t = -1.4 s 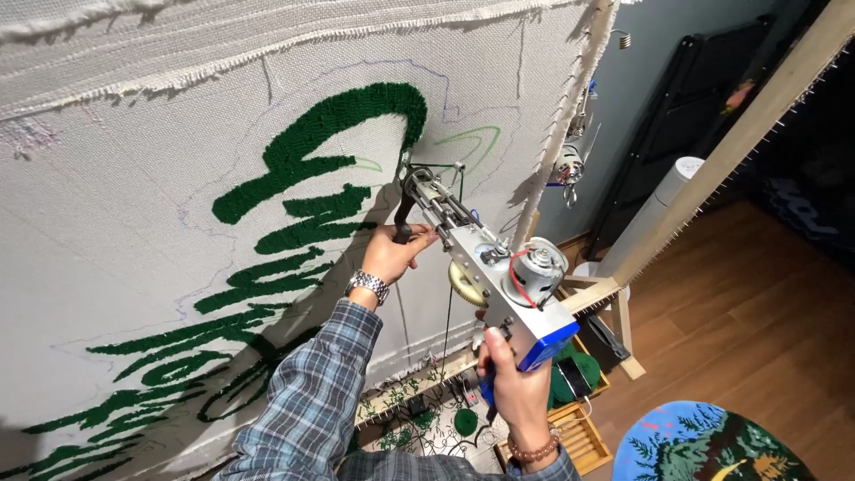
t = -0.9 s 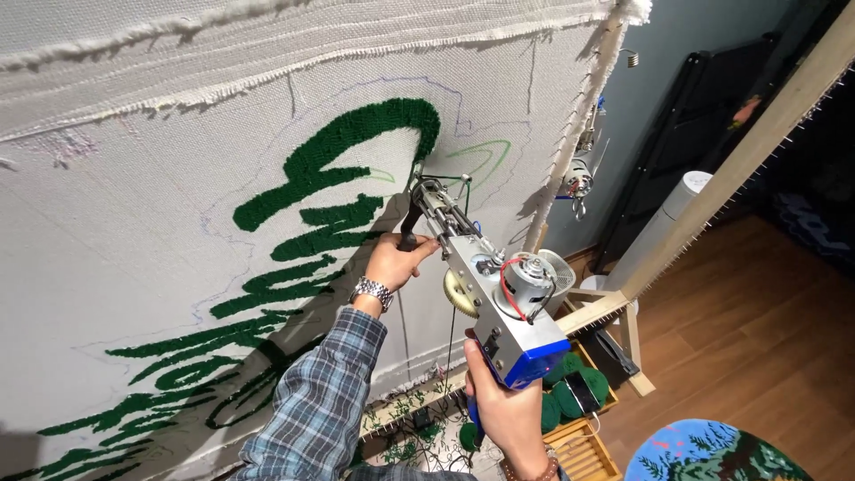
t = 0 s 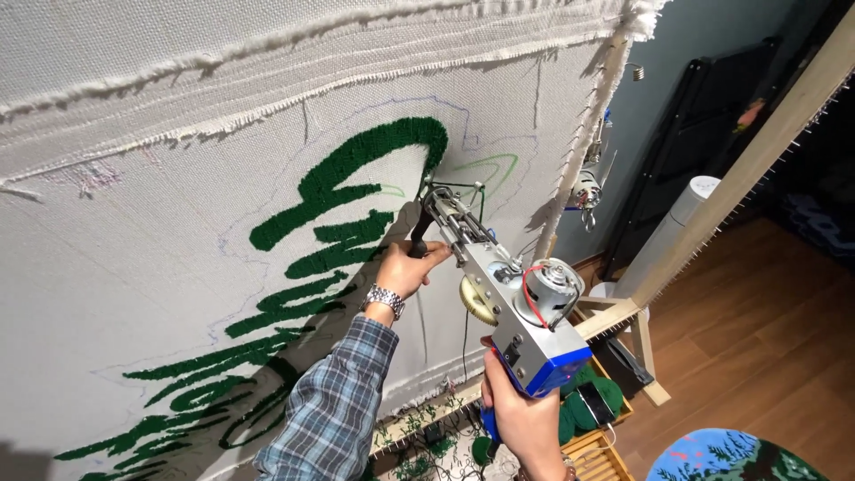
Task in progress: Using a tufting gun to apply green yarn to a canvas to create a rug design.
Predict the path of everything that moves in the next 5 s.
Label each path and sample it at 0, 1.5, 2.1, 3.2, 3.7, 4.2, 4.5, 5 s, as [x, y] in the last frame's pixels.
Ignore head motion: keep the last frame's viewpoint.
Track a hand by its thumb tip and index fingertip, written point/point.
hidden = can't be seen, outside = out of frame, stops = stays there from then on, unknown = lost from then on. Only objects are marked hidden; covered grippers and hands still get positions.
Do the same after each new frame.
silver and blue tufting gun: [508, 299] [543, 314] [606, 338] [562, 329] [530, 308] [518, 295] [523, 293] [537, 293]
left hand: [447, 249]/[444, 255] [490, 275]/[473, 275] [527, 280]/[522, 286] [496, 297]/[477, 297] [475, 277]/[461, 281] [462, 265]/[449, 261] [470, 255]/[460, 257] [484, 259]/[477, 251]
right hand: [487, 357]/[487, 375] [529, 390]/[534, 409] [591, 405]/[602, 434] [559, 403]/[569, 402] [526, 379]/[529, 392] [509, 356]/[498, 346] [514, 352]/[506, 343] [525, 359]/[531, 380]

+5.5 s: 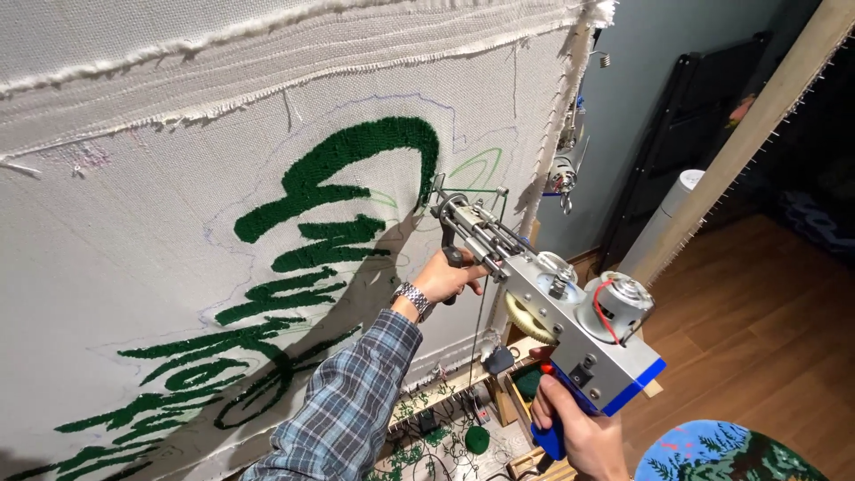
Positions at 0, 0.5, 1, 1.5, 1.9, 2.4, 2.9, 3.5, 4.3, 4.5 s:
silver and blue tufting gun: [550, 305] [559, 312] [572, 312] [559, 316] [535, 310] [526, 304] [493, 284] [495, 273] [557, 301] [564, 308]
left hand: [491, 269]/[481, 272] [492, 277]/[480, 257] [426, 197]/[433, 200] [471, 287]/[470, 262] [481, 285]/[453, 286] [474, 277]/[445, 278] [444, 254]/[435, 246] [458, 243]/[439, 240] [492, 270]/[486, 276] [497, 275]/[491, 282]
right hand: [542, 376]/[548, 380] [553, 383]/[555, 388] [562, 382]/[564, 380] [555, 389]/[562, 389] [533, 386]/[537, 383] [523, 373]/[533, 375] [480, 346]/[471, 333] [480, 334]/[473, 323] [548, 374]/[552, 380] [555, 378]/[560, 388]

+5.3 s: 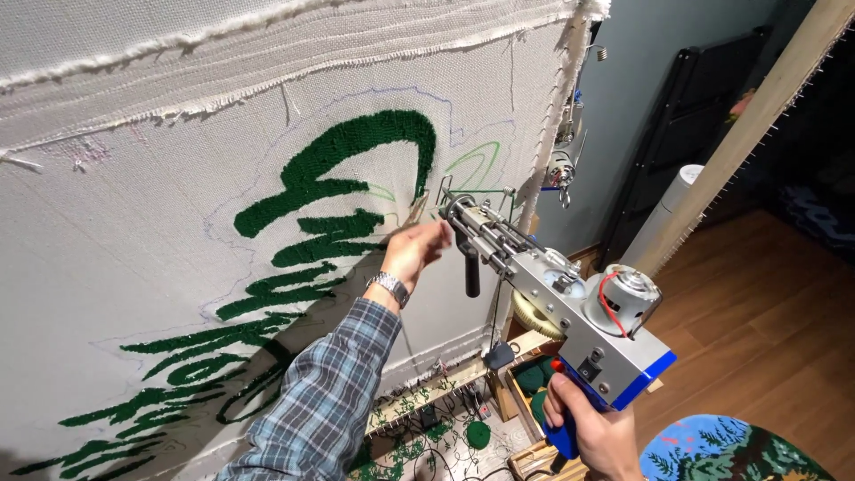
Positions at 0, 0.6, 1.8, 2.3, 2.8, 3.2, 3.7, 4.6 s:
silver and blue tufting gun: [558, 305] [538, 302] [492, 266] [495, 263] [496, 256] [530, 282] [554, 295] [534, 290]
left hand: [441, 225]/[448, 230] [461, 290]/[461, 275] [429, 260]/[434, 241] [429, 257]/[428, 240] [459, 231]/[434, 232] [477, 250]/[473, 262] [494, 266]/[485, 274] [480, 274]/[473, 279]
right hand: [554, 375]/[556, 378] [537, 376]/[539, 366] [486, 326]/[477, 320] [486, 320]/[482, 317] [487, 321]/[476, 313] [525, 351]/[531, 356] [552, 368]/[553, 362] [533, 360]/[537, 362]

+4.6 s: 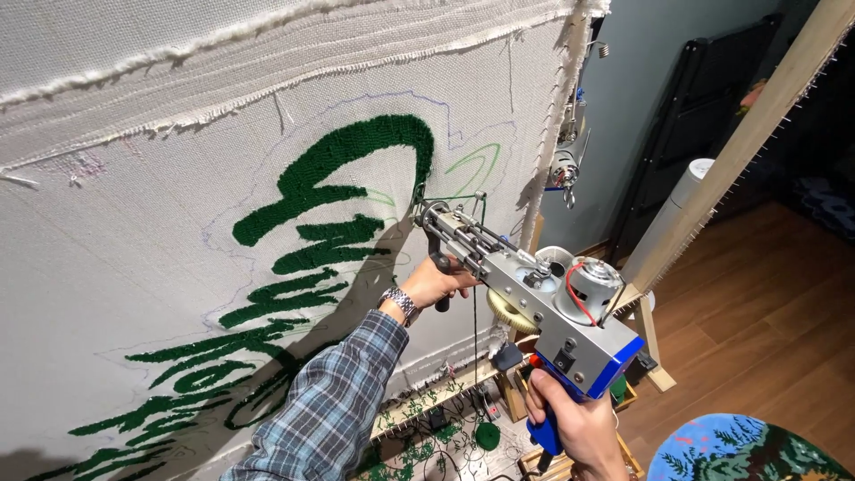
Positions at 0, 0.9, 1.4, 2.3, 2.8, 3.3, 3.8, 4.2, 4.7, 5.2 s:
silver and blue tufting gun: [534, 297] [495, 263] [512, 263] [569, 297] [542, 286] [514, 264] [507, 255] [553, 277] [578, 290] [558, 282]
left hand: [480, 280]/[473, 285] [452, 252]/[445, 251] [466, 247]/[461, 242] [495, 268]/[485, 267] [482, 270]/[470, 277] [468, 252]/[451, 250] [472, 237]/[466, 235] [492, 251]/[479, 265] [508, 262]/[495, 268] [492, 259]/[481, 262]
right hand: [534, 369]/[538, 372] [481, 327]/[474, 319] [502, 331]/[493, 312] [573, 376]/[570, 366] [543, 361]/[556, 380] [513, 334]/[500, 320] [504, 324]/[493, 311] [555, 353]/[559, 361] [580, 367]/[587, 385] [561, 359]/[565, 369]

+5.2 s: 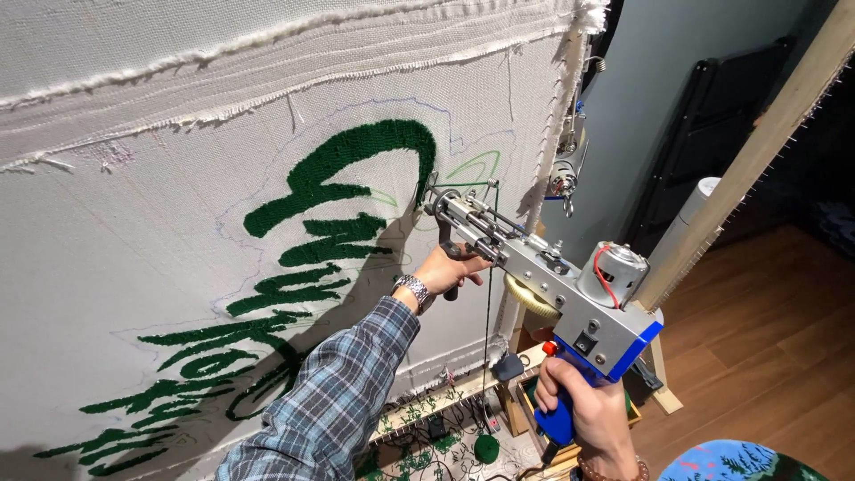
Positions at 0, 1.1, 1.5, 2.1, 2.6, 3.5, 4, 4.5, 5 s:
silver and blue tufting gun: [550, 286] [509, 265] [513, 260] [580, 295] [574, 296] [594, 292] stops
left hand: [489, 263]/[479, 266] [469, 247]/[457, 246] [476, 235]/[471, 238] [509, 259]/[504, 265] [505, 266]/[499, 269] [429, 175]/[424, 172] [436, 197]/[419, 195] [421, 193]/[417, 196] [430, 179]/[427, 175]
right hand: [548, 359]/[551, 369] [500, 331]/[491, 318] [499, 329]/[492, 312] [576, 366]/[583, 400] [571, 371]/[579, 392] [589, 365]/[594, 383] [592, 365]/[592, 369] [588, 367]/[592, 382] [585, 364]/[594, 397]

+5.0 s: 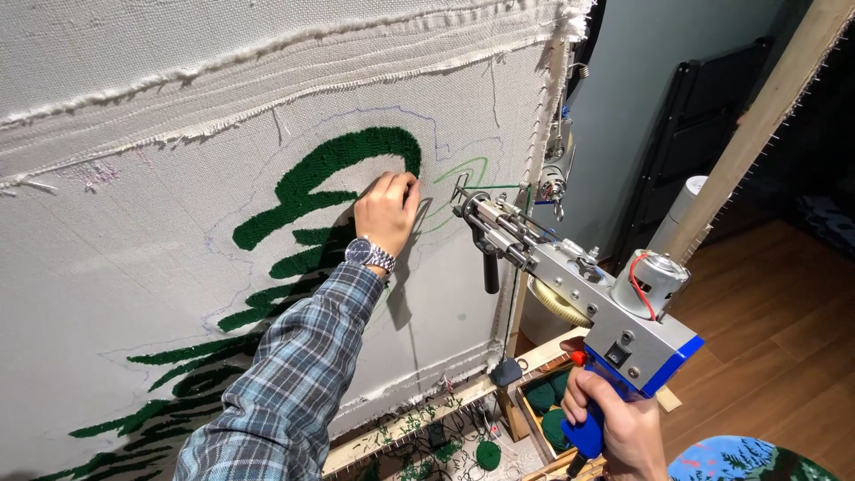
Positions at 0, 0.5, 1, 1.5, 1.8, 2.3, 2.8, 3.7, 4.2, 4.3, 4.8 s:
silver and blue tufting gun: [578, 293] [578, 292] [574, 291] [570, 291] [571, 291] [571, 293] [565, 298] [553, 300] [544, 292] stops
left hand: [417, 185]/[414, 182] [418, 197]/[408, 190] [405, 197]/[405, 195] [414, 190]/[412, 185] [419, 197]/[414, 184] [421, 200]/[414, 157] [410, 214]/[411, 161] [495, 286]/[490, 287] [483, 280]/[482, 281] stops
right hand: [576, 365]/[586, 398] [576, 364]/[583, 393] [572, 365]/[573, 373] [570, 364]/[556, 349] [570, 364]/[577, 385] [572, 370]/[573, 364] [570, 376]/[566, 364] [555, 379]/[562, 391] [545, 368]/[546, 354] stops

